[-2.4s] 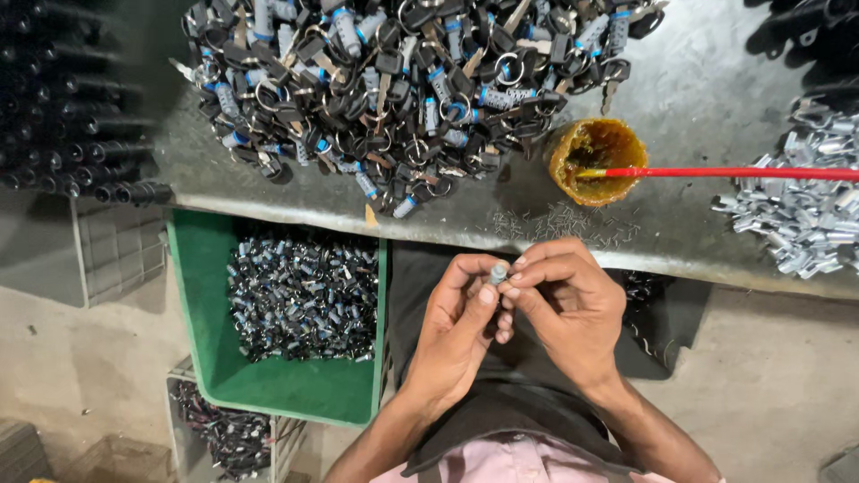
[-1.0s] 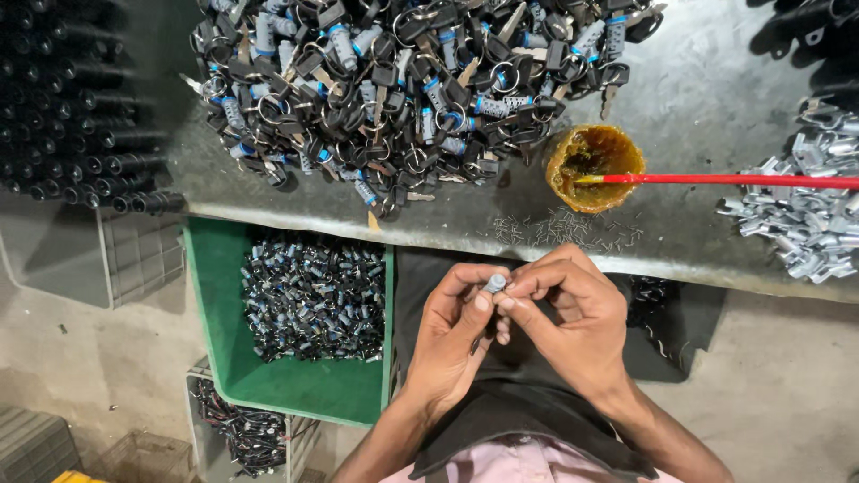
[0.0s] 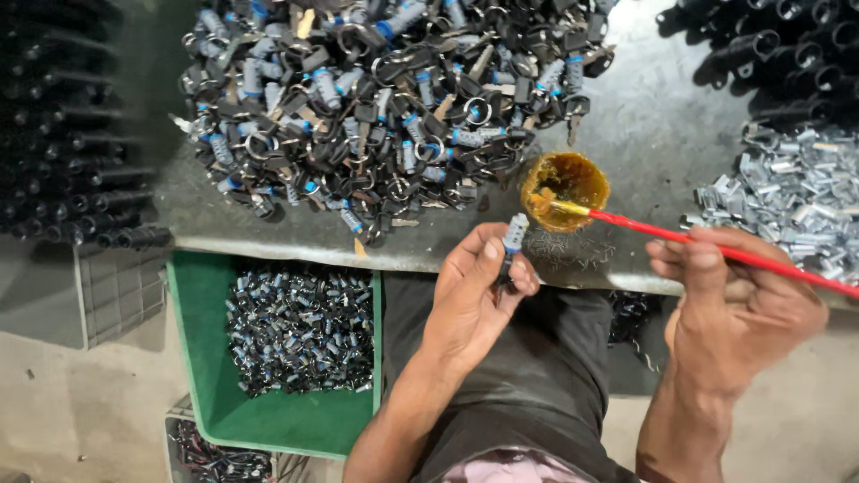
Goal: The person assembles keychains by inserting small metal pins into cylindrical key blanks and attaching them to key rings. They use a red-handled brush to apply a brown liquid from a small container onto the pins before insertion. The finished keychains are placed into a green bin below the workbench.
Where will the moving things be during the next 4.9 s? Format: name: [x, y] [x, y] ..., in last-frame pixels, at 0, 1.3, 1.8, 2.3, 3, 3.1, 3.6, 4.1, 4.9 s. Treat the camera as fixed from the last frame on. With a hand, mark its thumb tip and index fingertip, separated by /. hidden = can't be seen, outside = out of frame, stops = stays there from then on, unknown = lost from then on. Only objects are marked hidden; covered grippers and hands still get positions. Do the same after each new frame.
red-handled brush: [705, 244] [703, 194] [703, 194] [687, 208] [710, 237] [692, 211] [692, 193] stops
gray-blue lock cylinder with keys: hidden [467, 286] [497, 292] [497, 254] hidden hidden hidden hidden hidden
gray-blue lock cylinder with keys: hidden hidden hidden hidden hidden hidden [458, 116] [348, 288] [444, 281]
left hand: [491, 244]/[510, 234] [460, 301]/[465, 277] [485, 305]/[498, 287] [479, 269]/[486, 255] [433, 355]/[452, 333] [385, 334]/[393, 320] [441, 130]/[431, 115] [376, 290]/[384, 280] [459, 273]/[453, 276]
right hand: [704, 232]/[702, 231] [508, 302]/[512, 292] [512, 306]/[518, 296] [648, 216]/[670, 195] [710, 224]/[709, 222] [657, 231]/[657, 221] [498, 290]/[493, 255] [471, 293]/[458, 274] [480, 295]/[481, 285]

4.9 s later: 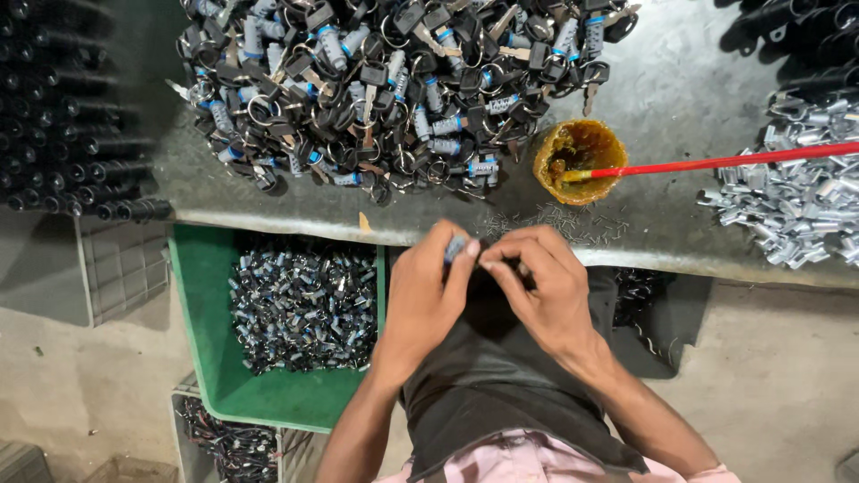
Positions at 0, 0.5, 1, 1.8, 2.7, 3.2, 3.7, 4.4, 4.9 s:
red-handled brush: [711, 164] [711, 164] [711, 164] [750, 217] [727, 185] [727, 185] [727, 185] [743, 212] [703, 193]
gray-blue lock cylinder with keys: [456, 250] [484, 261] [504, 275] [541, 208] hidden hidden hidden hidden hidden
gray-blue lock cylinder with keys: [479, 168] [479, 168] [479, 168] [479, 168] [470, 233] [465, 270] [497, 269] [525, 193] hidden
left hand: [473, 242]/[466, 245] [478, 275]/[487, 255] [491, 280]/[504, 261] [515, 210]/[532, 205] [493, 168]/[484, 153] [463, 279]/[469, 253] [488, 279]/[501, 266] [509, 201]/[522, 193] [453, 313]/[453, 285]
right hand: [493, 265]/[495, 255] [503, 279]/[511, 270] [595, 263]/[639, 211] [750, 214]/[742, 207] [478, 251]/[478, 235] [513, 284]/[525, 276] [515, 282]/[525, 271] [747, 203]/[742, 196] [671, 216]/[672, 191]

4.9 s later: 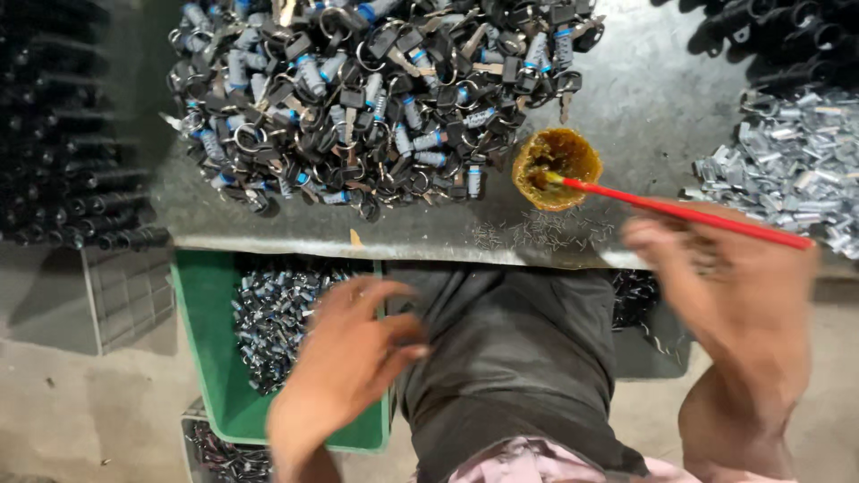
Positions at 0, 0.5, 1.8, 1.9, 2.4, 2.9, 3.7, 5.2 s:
red-handled brush: [676, 211] [692, 201] stops
gray-blue lock cylinder with keys: hidden hidden [413, 190] [346, 220] [371, 254] [386, 274] [381, 279] [412, 213]
bunch of black-headed keys on a ring: hidden hidden hidden hidden hidden [401, 221] [408, 228] [462, 295]
left hand: [438, 334]/[438, 306] [441, 249]/[440, 236] [421, 197]/[420, 174] [367, 218]/[382, 200] [423, 222]/[420, 190] [404, 261]/[395, 248] [398, 270]/[394, 264] [429, 209]/[416, 190]
right hand: [646, 235]/[647, 209] [508, 287]/[473, 261] unknown

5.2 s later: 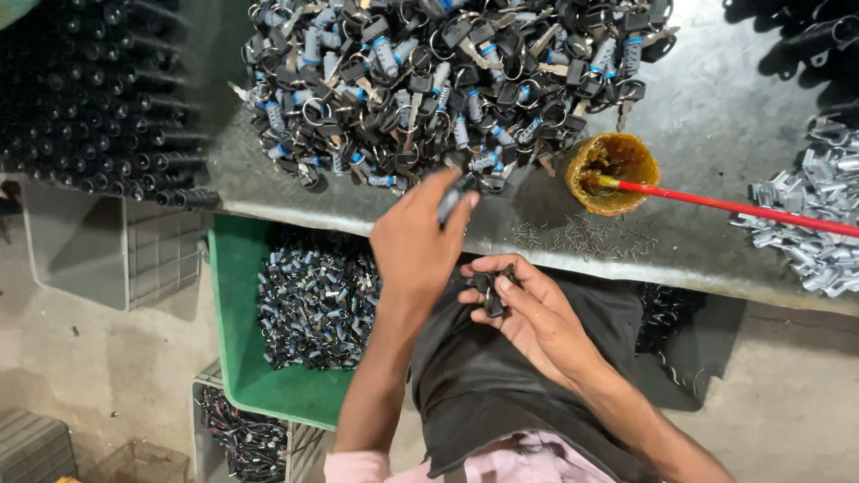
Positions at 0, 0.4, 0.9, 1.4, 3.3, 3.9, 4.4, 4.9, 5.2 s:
red-handled brush: [735, 208] [735, 208] [735, 208] [735, 208] [735, 208] [735, 208] [735, 208] [735, 208] [731, 232]
gray-blue lock cylinder with keys: [450, 203] [407, 222] [447, 211] [471, 187] [423, 222] [444, 258] [499, 281] [513, 302] [536, 249]
bunch of black-headed keys on a ring: [491, 290] [505, 291] [501, 299] [607, 325] hidden hidden hidden hidden hidden
left hand: [468, 199]/[456, 180] [421, 206]/[416, 206] [448, 206]/[455, 175] [471, 193]/[480, 159] [437, 237]/[444, 215] [452, 273]/[455, 249] [491, 295]/[498, 277] [502, 303]/[520, 291] [521, 263]/[526, 248]
right hand: [503, 283]/[481, 270] [516, 283]/[494, 272] [507, 291]/[482, 274] [621, 315]/[585, 294] unknown

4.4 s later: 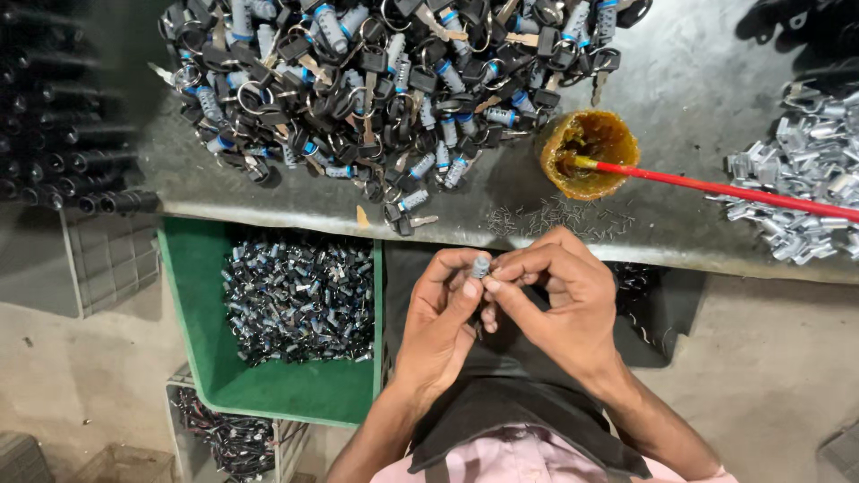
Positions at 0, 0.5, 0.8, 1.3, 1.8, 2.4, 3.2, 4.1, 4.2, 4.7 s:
red-handled brush: [725, 190] [725, 190] [721, 203] [756, 222] [721, 139] stops
gray-blue lock cylinder with keys: [481, 267] [496, 289] [519, 231] [543, 205] hidden hidden hidden hidden hidden hidden
gray-blue lock cylinder with keys: hidden hidden hidden hidden hidden [410, 216] [426, 243] [440, 266] [450, 266] [475, 228]
left hand: [472, 283]/[479, 262] [485, 291]/[503, 275] [504, 248]/[507, 231] [517, 216]/[534, 207] [414, 273]/[396, 255] [438, 217]/[413, 192] [434, 243]/[437, 233] [467, 270]/[466, 268] [472, 271]/[469, 272] [486, 230]/[471, 231]
right hand: [496, 284]/[505, 271] [517, 298]/[543, 260] [681, 202]/[708, 183] [763, 207]/[761, 205] [603, 240]/[599, 208] [517, 265]/[514, 231] [492, 260]/[467, 234] [487, 279]/[495, 264] [490, 282]/[497, 266] [515, 254]/[529, 246]

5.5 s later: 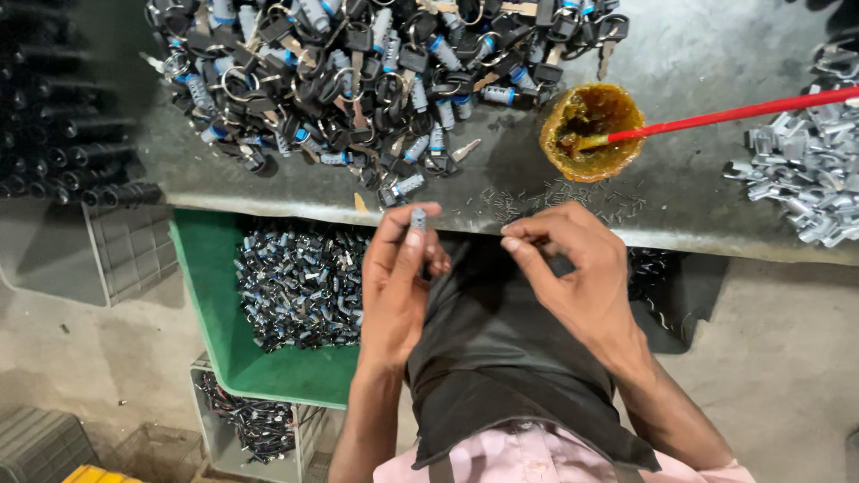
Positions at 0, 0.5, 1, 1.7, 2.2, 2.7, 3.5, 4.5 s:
red-handled brush: [725, 115] [725, 115] [725, 115] [725, 115] [769, 179] [784, 198] [737, 168] [737, 168]
gray-blue lock cylinder with keys: [419, 221] [436, 241] [479, 255] [509, 276] [535, 219] [549, 200] hidden hidden
gray-blue lock cylinder with keys: [407, 185] [407, 185] [407, 185] [407, 185] [407, 185] [407, 185] [409, 181] [486, 280]
left hand: [420, 232]/[437, 212] [433, 252]/[445, 228] [466, 268]/[479, 248] [491, 280]/[512, 262] [516, 231]/[525, 214] [518, 213]/[538, 203] [415, 188]/[406, 176] [475, 278]/[497, 259]
right hand: [511, 247]/[511, 231] [484, 245]/[480, 229] [494, 268]/[503, 255] [578, 260]/[622, 199] [761, 170]/[760, 161] [782, 188]/[773, 189] [460, 232]/[448, 204] [527, 288]/[558, 228]

